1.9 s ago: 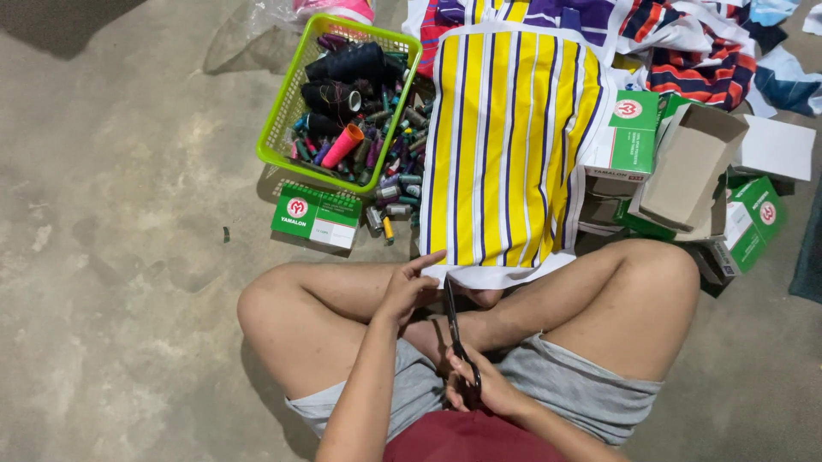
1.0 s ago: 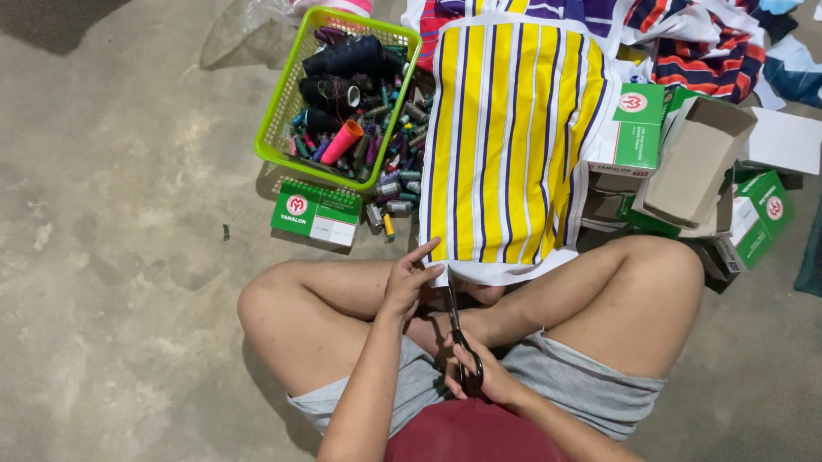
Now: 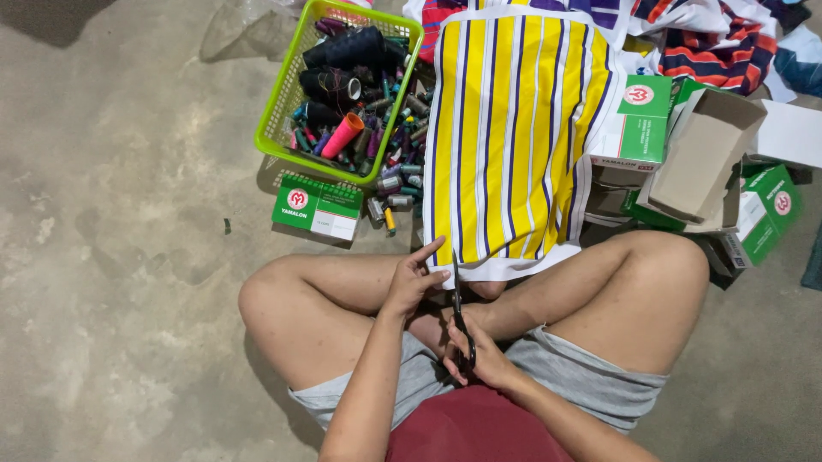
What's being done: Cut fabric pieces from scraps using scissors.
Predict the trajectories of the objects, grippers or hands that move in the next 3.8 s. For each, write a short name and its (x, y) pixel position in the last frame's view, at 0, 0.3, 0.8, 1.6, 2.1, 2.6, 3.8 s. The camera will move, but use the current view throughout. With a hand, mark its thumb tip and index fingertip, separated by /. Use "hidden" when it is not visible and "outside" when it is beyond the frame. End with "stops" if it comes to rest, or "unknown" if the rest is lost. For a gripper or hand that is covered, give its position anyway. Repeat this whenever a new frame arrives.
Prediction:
left hand: (449, 275)/(443, 238) (449, 276)/(442, 238) (455, 262)/(457, 244) (455, 276)/(455, 238) (456, 278)/(453, 234) (457, 279)/(454, 234) (450, 259)/(454, 233)

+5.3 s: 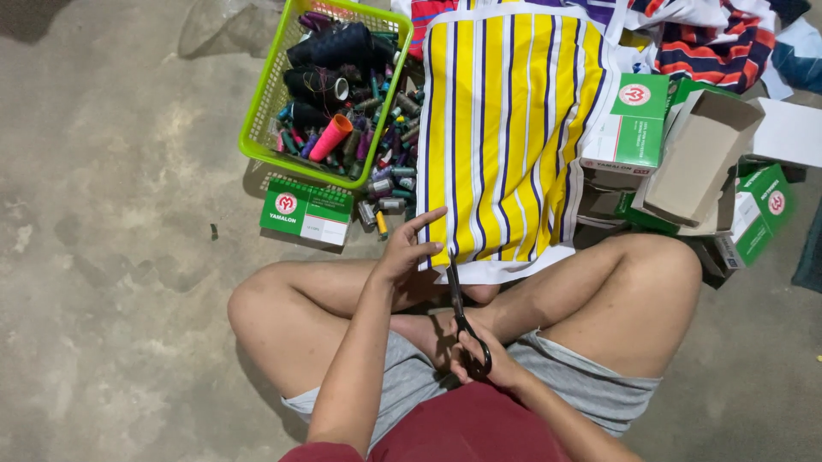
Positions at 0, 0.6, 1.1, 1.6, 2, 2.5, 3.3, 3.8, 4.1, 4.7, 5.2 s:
black scissors: (461, 320) (460, 307) (462, 305) (461, 304) (461, 303) (461, 302) (462, 302) (462, 302) (462, 302) (482, 304) (531, 251)
left hand: (444, 247)/(446, 212) (444, 266)/(450, 217) (446, 272)/(450, 212) (446, 270)/(448, 211) (445, 266)/(447, 209) (445, 268)/(449, 210) (447, 269)/(451, 212) (449, 268)/(451, 212) (447, 266)/(450, 211) (444, 218)/(455, 204) (449, 251)/(444, 202)
right hand: (460, 332)/(456, 339) (457, 320)/(454, 326) (453, 313)/(449, 319) (452, 311)/(450, 319) (450, 313)/(450, 317) (453, 314)/(451, 318) (451, 309)/(451, 316) (451, 312)/(450, 315) (450, 313)/(451, 314) (474, 321)/(474, 324) (492, 262)/(510, 260)

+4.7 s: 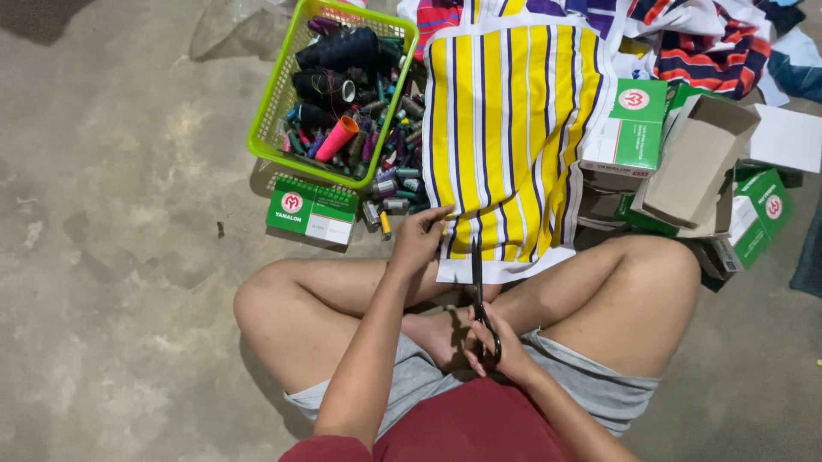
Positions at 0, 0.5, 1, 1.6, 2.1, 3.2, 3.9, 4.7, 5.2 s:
black scissors: (479, 305) (528, 253) (511, 227) (561, 272) (469, 321) (462, 308) (460, 306) (461, 307) (464, 315)
left hand: (443, 220)/(454, 207) (447, 252)/(443, 204) (439, 237)/(445, 211) (449, 271)/(451, 227) (443, 267)/(443, 225) (439, 266)/(441, 223) (441, 268)/(442, 221) (440, 267)/(442, 220) (435, 237)/(442, 222)
right hand: (471, 322)/(471, 325) (489, 264)/(507, 263) (492, 257)/(509, 246) (527, 287)/(540, 278) (461, 331)/(456, 334) (447, 313)/(451, 317) (446, 313)/(451, 316) (446, 316)/(451, 317) (455, 333)/(460, 334)

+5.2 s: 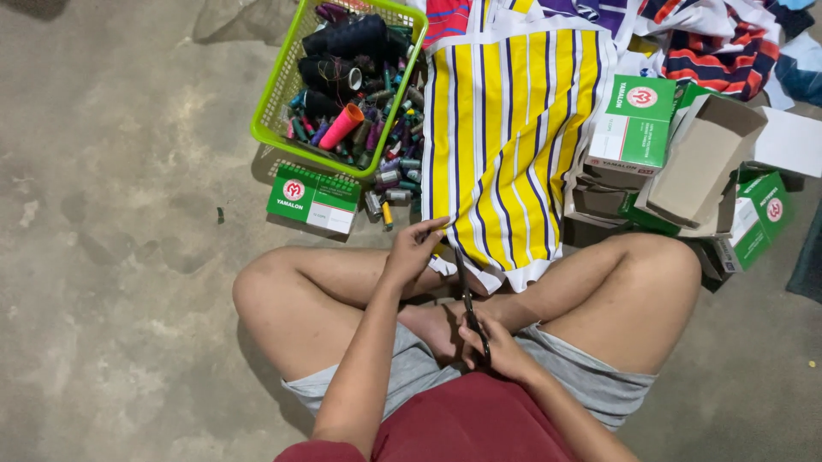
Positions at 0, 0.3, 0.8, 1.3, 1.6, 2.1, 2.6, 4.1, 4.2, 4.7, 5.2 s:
black scissors: (469, 312) (464, 308) (463, 307) (461, 294) (458, 287) (458, 284) (459, 282) (460, 284) (460, 286) (477, 318) (485, 252)
left hand: (441, 232)/(449, 217) (440, 247)/(441, 217) (443, 252)/(446, 215) (427, 246)/(440, 209) (431, 246)/(440, 214) (436, 251)/(438, 213) (437, 250)/(438, 215) (437, 253)/(441, 215) (437, 253)/(440, 215) (431, 251)/(432, 215) (429, 269)/(439, 226)
right hand: (459, 329)/(463, 331) (453, 321)/(459, 329) (451, 314)/(451, 322) (454, 298)/(447, 307) (445, 293)/(442, 301) (444, 288)/(446, 295) (443, 287)/(448, 296) (442, 293)/(450, 297) (442, 295)/(450, 298) (466, 334)/(473, 328) (486, 283)/(494, 263)

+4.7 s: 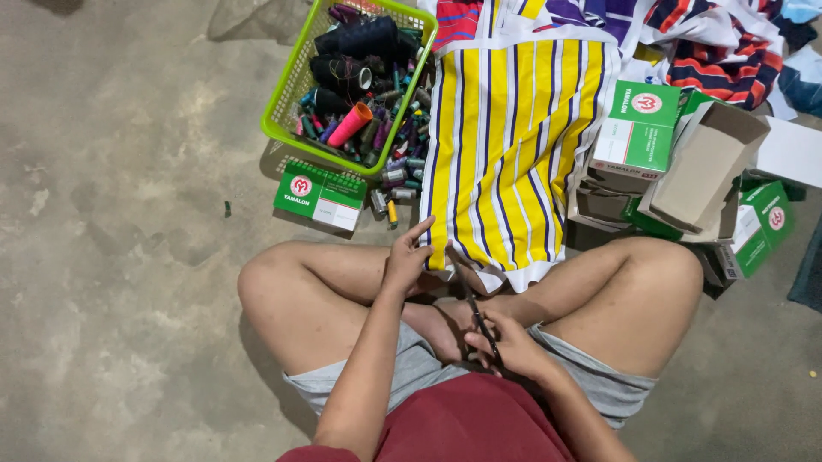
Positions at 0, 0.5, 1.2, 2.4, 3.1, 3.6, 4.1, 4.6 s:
black scissors: (478, 317) (487, 252) (583, 260) (588, 270) (595, 260) (606, 268) (506, 314) (461, 316)
yellow striped fabric with white border: (509, 158) (508, 162) (508, 163) (499, 164) (494, 160) (494, 160) (495, 162) (474, 170)
left hand: (433, 250)/(435, 214) (432, 267)/(442, 225) (431, 269)/(426, 209) (451, 224)/(445, 214) (456, 232)/(454, 203) (462, 222)/(455, 183) (466, 206)/(450, 153) (421, 233)/(425, 168)
right hand: (467, 333)/(474, 327) (487, 283)/(496, 263) (527, 277)/(557, 270) (532, 293)/(559, 285) (543, 288)/(564, 279) (551, 292)/(574, 285) (504, 346)/(481, 322) (469, 341)/(446, 338)

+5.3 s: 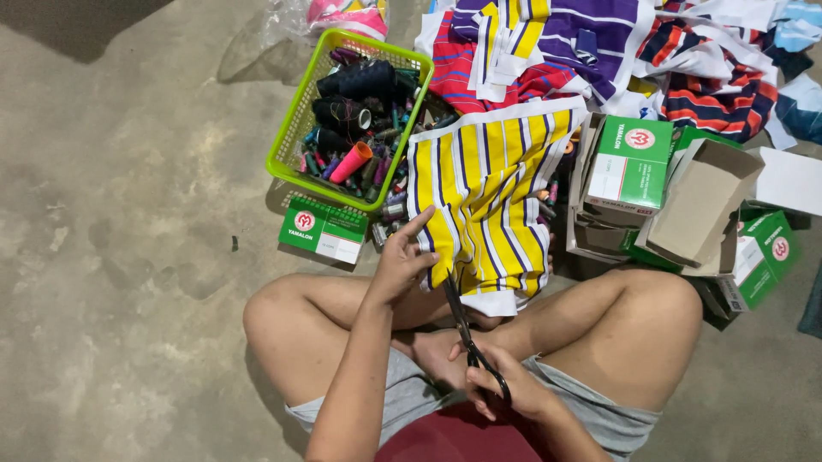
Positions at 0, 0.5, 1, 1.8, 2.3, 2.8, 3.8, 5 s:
black scissors: (469, 344) (477, 336) (466, 321) (464, 326) (463, 325) (462, 326) (469, 347) (460, 331)
yellow striped fabric with white border: (487, 196) (486, 195) (481, 201) (480, 205) (479, 205) (478, 205) (479, 203) (475, 224)
left hand: (443, 257)/(434, 209) (443, 264)/(431, 206) (425, 275)/(423, 208) (439, 284)/(428, 220) (441, 286)/(430, 222) (441, 286)/(431, 222) (423, 246)/(417, 212) (443, 278)/(430, 217)
right hand: (466, 370)/(453, 359) (478, 358)/(458, 355) (478, 340)/(455, 345) (456, 351)/(454, 347) (452, 353)/(454, 348) (451, 351)/(455, 348) (455, 376)/(461, 366) (454, 356)/(449, 347)

